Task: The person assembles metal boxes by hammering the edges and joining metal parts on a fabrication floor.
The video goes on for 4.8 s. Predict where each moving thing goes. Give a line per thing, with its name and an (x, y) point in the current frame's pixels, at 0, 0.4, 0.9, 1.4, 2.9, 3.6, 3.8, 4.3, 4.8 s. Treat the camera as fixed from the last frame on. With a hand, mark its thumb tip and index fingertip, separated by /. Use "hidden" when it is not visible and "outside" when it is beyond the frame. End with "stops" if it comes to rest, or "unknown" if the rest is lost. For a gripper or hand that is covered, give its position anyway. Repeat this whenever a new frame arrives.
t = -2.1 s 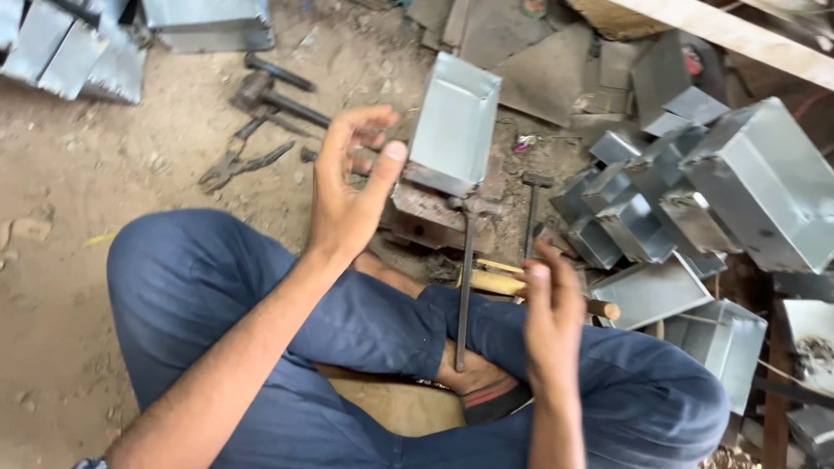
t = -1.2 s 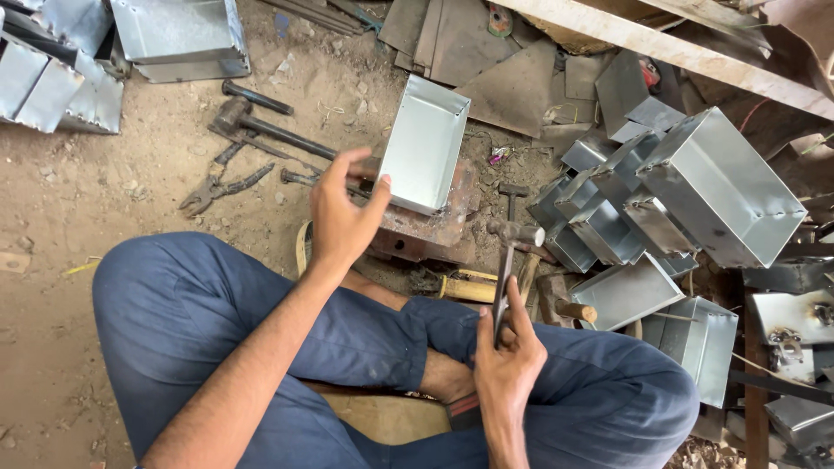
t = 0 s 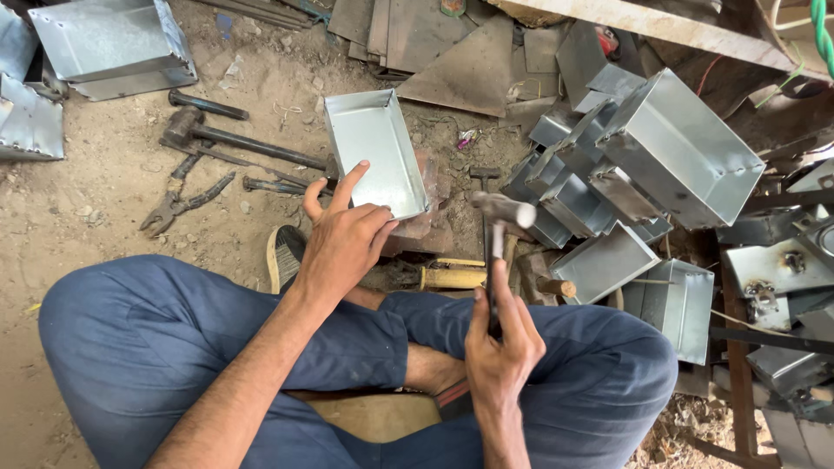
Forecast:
open rectangular metal box: (375, 155) (373, 158) (370, 154) (378, 171) (370, 196) (371, 195) (370, 196) (374, 188) (372, 200)
ball-peen hammer with metal handle: (495, 248) (456, 255) (462, 252) (509, 279) (480, 217) (553, 170) (463, 190) (521, 225) (527, 239)
left hand: (394, 224)/(390, 221) (394, 225)/(389, 222) (394, 224)/(388, 218) (396, 153)/(411, 149) (374, 187)/(373, 167) (369, 182)/(369, 165) (369, 184)/(370, 167) (369, 179)/(369, 161) (350, 203)/(340, 176)
right hand: (483, 290)/(504, 258) (449, 292)/(464, 256) (451, 291)/(470, 255) (506, 289)/(502, 258) (472, 259)/(493, 207) (522, 237)/(568, 189) (450, 229)/(458, 190) (494, 250)/(523, 225) (496, 279)/(544, 243)

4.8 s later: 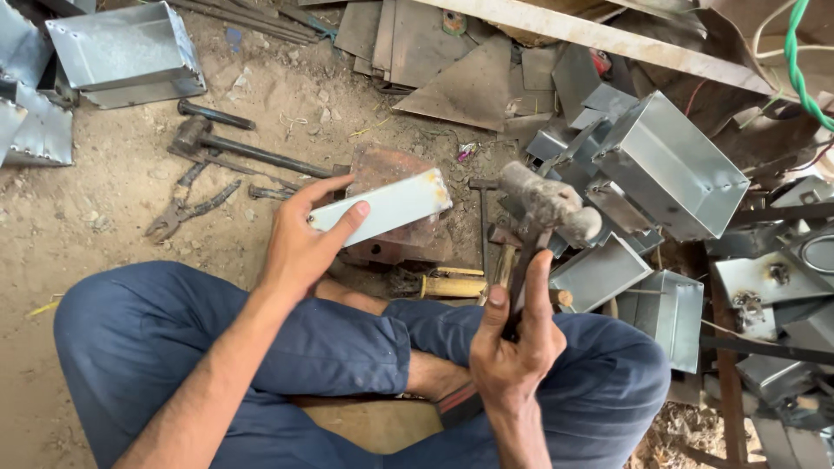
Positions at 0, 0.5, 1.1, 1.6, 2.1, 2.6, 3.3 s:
open rectangular metal box: (382, 207) (378, 189) (379, 185) (385, 189) (388, 185) stops
ball-peen hammer with metal handle: (532, 250) (502, 253) (527, 251) (448, 253) (433, 242) (418, 257) (459, 299)
left hand: (362, 209)/(352, 182) (345, 175)/(351, 171) (350, 173)/(353, 173) (356, 176)/(359, 178) (359, 178)/(359, 180) (354, 172)/(357, 177) (354, 176)/(359, 167)
right hand: (500, 288)/(548, 255) (480, 297)/(516, 260) (492, 278)/(541, 252) (433, 283)/(454, 241) (420, 283)/(442, 238) (417, 306)/(432, 258) (512, 305)/(466, 272)

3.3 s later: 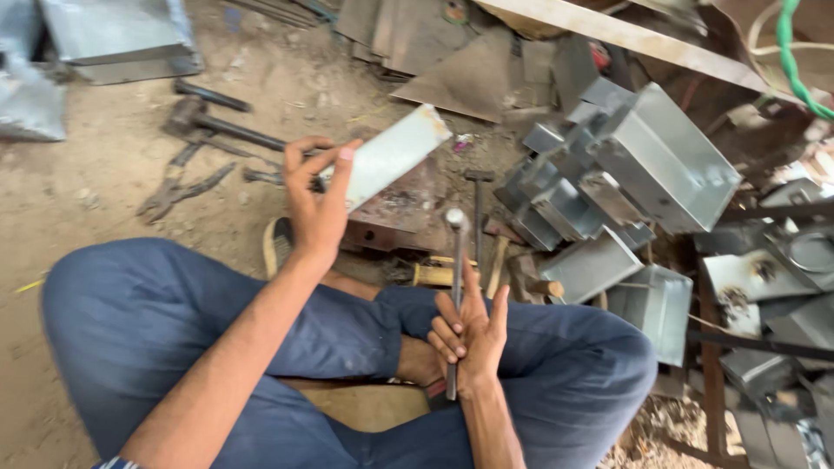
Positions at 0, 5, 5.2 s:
ball-peen hammer with metal handle: (456, 280) (433, 257) (447, 276)
right hand: (509, 285)/(463, 254) (426, 276)/(442, 240) (439, 291)/(454, 259)

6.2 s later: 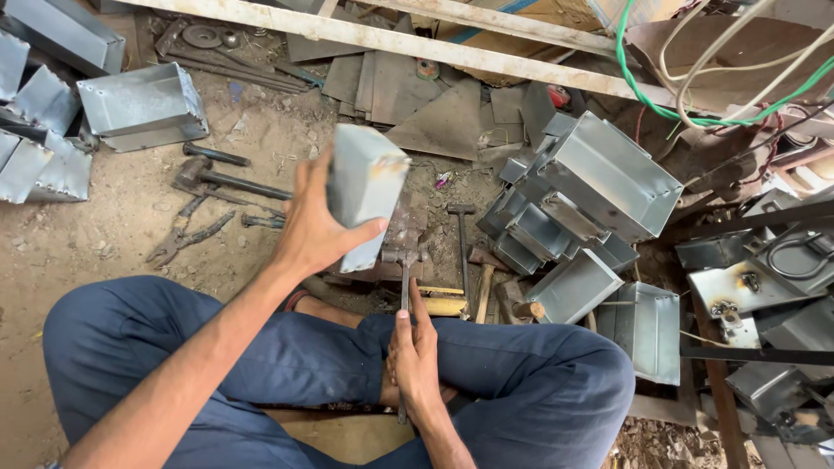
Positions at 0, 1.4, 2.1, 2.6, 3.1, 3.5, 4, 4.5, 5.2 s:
open rectangular metal box: (365, 193) (336, 185) (339, 187) (338, 188) (340, 187) (340, 189) (341, 186) (299, 196) (313, 229)
ball-peen hammer with metal handle: (405, 302) (441, 232) (430, 244) (460, 238) (452, 230) (465, 225) (403, 235) (417, 275) (389, 282)
left hand: (380, 230)/(324, 147) (353, 227)/(289, 156) (355, 231)/(292, 160) (357, 231)/(290, 159) (358, 233)/(290, 160) (358, 234)/(292, 162) (357, 234)/(292, 159) (309, 217)/(273, 158) (309, 240)/(313, 200)
right hand: (402, 312)/(413, 282) (418, 290)/(439, 240) (415, 295)/(430, 245) (427, 286)/(464, 243) (423, 281)/(449, 238) (440, 278)/(469, 224) (417, 280)/(435, 229) (415, 294)/(427, 261) (388, 297)/(393, 265)

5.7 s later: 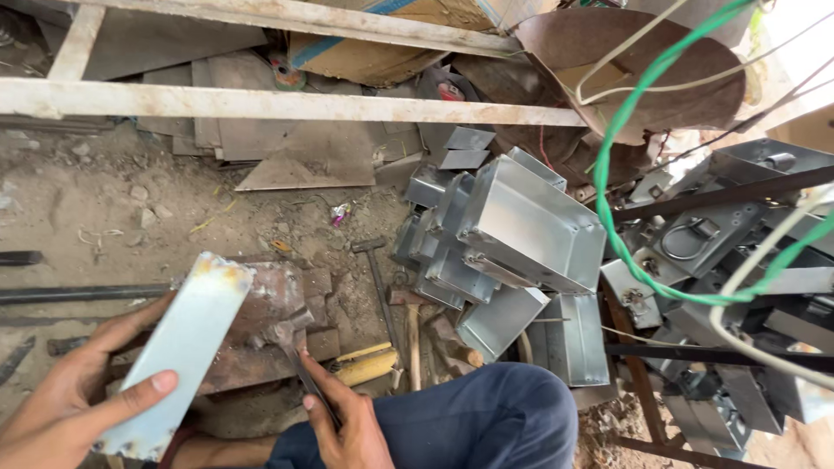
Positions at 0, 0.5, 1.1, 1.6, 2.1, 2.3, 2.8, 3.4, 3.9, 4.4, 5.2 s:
open rectangular metal box: (175, 357) (182, 334) (129, 311) (147, 331) (153, 330) (150, 334) (142, 339) (147, 335) (139, 337) (146, 338) (48, 343)
ball-peen hammer with metal handle: (305, 375) (303, 391) (293, 428) (336, 393) (384, 365) (334, 387) (295, 379) (388, 380) (294, 387) (298, 397) (286, 413)
left hand: (178, 373)/(171, 306) (159, 358)/(140, 318) (59, 334)/(56, 304) (95, 349)/(40, 308) (105, 349)/(42, 309) (98, 353)/(38, 311) (93, 360)/(39, 314) (95, 356)/(39, 312) (91, 358)/(33, 318) (90, 359)/(42, 319) outside
right hand: (314, 399)/(307, 356) (303, 411)/(303, 362) (297, 450)/(287, 402) (339, 436)/(337, 390) (363, 419)/(370, 391) (343, 417)/(336, 384) (321, 413)/(299, 373) (371, 427)/(387, 418) (316, 417)/(296, 377) (313, 431)/(302, 383) (305, 441)/(287, 399)

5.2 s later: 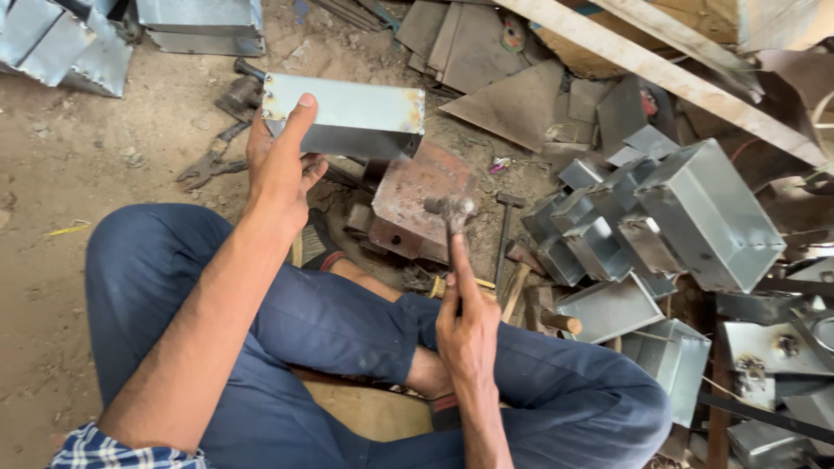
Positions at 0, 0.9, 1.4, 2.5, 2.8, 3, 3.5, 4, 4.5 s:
open rectangular metal box: (343, 116) (338, 116) (327, 120) (338, 113) (340, 115) (341, 115) (343, 116) (385, 127) (406, 158)
ball-peen hammer with metal handle: (453, 248) (430, 248) (439, 240) (459, 265) (439, 236) (441, 228) (443, 232) (496, 265) (539, 249)
left hand: (310, 104)/(295, 97) (304, 102)/(279, 96) (293, 101)/(276, 100) (303, 95)/(289, 99) (305, 99)/(282, 97) (307, 99)/(283, 97) (310, 101)/(281, 98) (349, 117)/(316, 107) (379, 145)/(350, 126)
right hand: (454, 277)/(461, 235) (433, 276)/(442, 231) (443, 268)/(445, 222) (449, 294)/(465, 255) (434, 262)/(446, 222) (435, 255)/(446, 216) (446, 256)/(453, 212) (488, 296)/(508, 254) (518, 285)/(561, 247)

